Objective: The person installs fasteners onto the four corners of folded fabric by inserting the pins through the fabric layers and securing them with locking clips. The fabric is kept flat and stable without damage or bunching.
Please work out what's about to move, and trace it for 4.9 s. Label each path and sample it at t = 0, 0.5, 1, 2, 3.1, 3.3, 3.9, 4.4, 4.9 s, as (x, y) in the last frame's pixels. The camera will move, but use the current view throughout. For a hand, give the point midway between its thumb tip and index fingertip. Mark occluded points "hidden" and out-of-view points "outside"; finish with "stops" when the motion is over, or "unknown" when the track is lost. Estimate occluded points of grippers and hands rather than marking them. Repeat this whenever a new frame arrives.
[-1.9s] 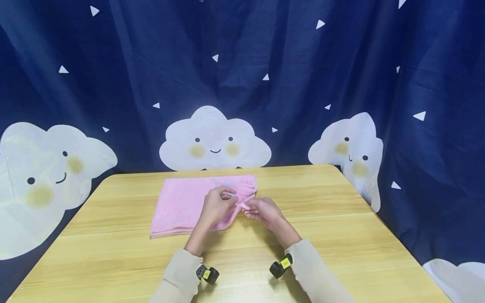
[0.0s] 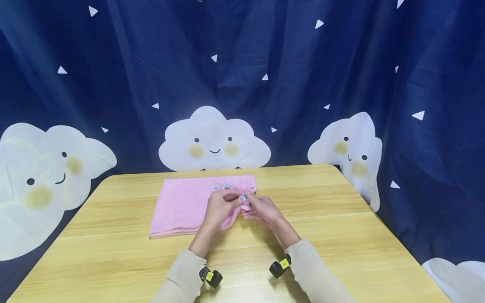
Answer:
large round blue fastener: (243, 199) (246, 202) (247, 204) (248, 217) (251, 222) stops
left hand: (241, 198) (243, 200) (243, 201) (227, 194) (242, 214) (246, 217) (238, 206) (220, 194) (221, 197)
right hand: (242, 200) (241, 200) (242, 202) (247, 216) (252, 199) (248, 204) (255, 211) (254, 210) (252, 207)

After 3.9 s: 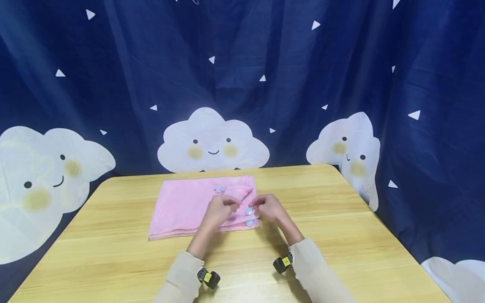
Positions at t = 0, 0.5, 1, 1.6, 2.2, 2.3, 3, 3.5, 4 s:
small blue fastener piece: (223, 191) (223, 191) (223, 193) (242, 208) (238, 212) (237, 211) hidden hidden hidden
left hand: (237, 207) (219, 195) (220, 198) (235, 213) (236, 213) (235, 213) (241, 209) (224, 200) (220, 200)

